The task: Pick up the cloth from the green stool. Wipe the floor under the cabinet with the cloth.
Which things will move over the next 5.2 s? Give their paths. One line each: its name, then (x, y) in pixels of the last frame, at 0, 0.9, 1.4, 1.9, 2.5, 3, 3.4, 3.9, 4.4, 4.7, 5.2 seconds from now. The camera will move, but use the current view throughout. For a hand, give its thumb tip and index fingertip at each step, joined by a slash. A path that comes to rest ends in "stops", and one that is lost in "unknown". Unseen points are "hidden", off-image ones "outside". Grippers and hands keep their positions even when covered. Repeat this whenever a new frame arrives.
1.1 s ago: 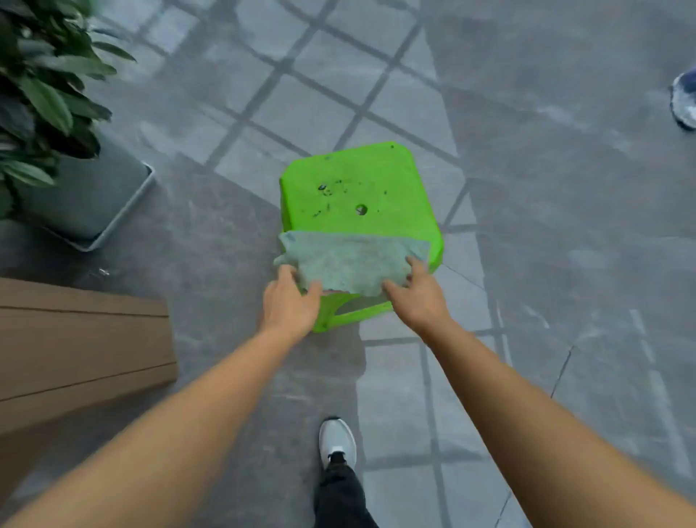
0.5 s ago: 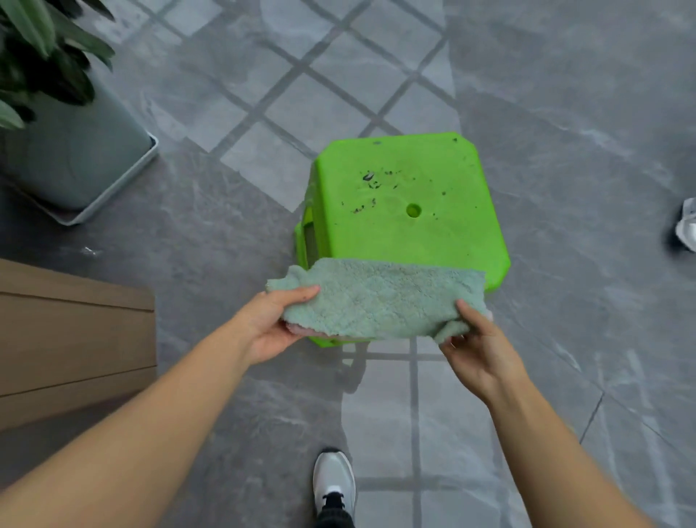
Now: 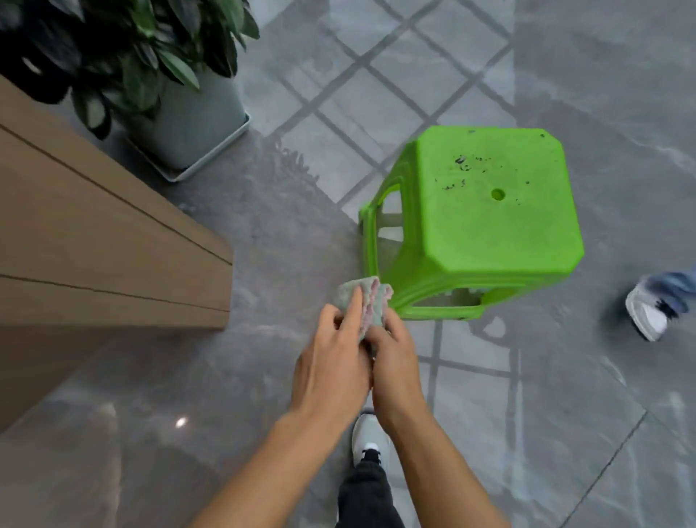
green and pink cleaning cloth: (367, 299) (251, 318) (251, 276) (253, 268) (252, 322) (252, 309) (240, 343) (121, 377) (120, 358) (155, 349) (230, 344)
left hand: (361, 336)/(360, 282) (246, 355)/(221, 352) (251, 364)/(224, 357) (251, 366)/(223, 357) (251, 369)/(223, 359) (257, 368)/(226, 357) (204, 398)/(183, 390) (204, 401)/(184, 393) (206, 399)/(184, 389) (203, 399)/(181, 390) (219, 378)/(193, 382)
right hand: (358, 328)/(350, 306) (250, 317)/(256, 296) (237, 310)/(240, 282) (246, 295)/(239, 280) (270, 349)/(248, 344) (253, 343)/(239, 323) (200, 366)/(228, 333) (132, 409)/(115, 391) (124, 384)/(107, 366) (160, 374)/(153, 352) (236, 370)/(223, 348)

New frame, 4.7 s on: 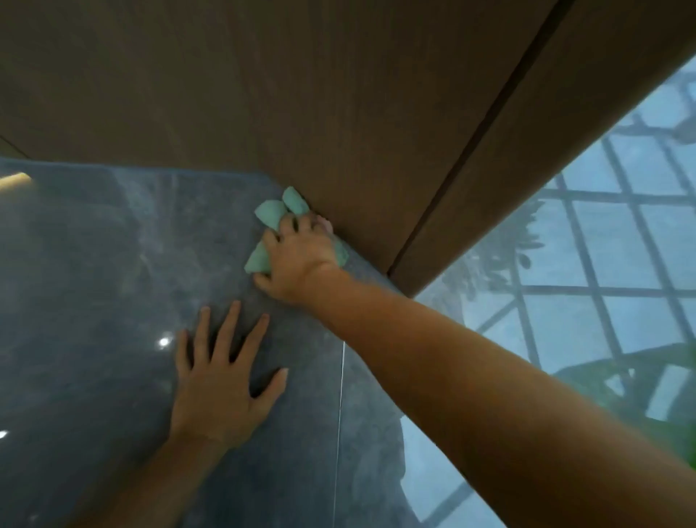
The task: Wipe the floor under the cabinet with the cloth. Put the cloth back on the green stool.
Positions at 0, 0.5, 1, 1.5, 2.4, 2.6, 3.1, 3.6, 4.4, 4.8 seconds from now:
green and pink cleaning cloth: (291, 229) (399, 325) (529, 240) (536, 203) (551, 219) (481, 272) (381, 316) (280, 216) (394, 373) hidden
left hand: (280, 371)/(261, 322) (331, 361)/(290, 328) (442, 325)/(378, 325) unknown
right hand: (264, 269)/(281, 231) (378, 379)/(380, 320) (495, 268)/(481, 248) (532, 222)/(516, 183) (532, 248)/(528, 211) (454, 311)/(448, 270) (318, 355)/(349, 309) (247, 246)/(275, 205) (404, 386)/(403, 373) unknown

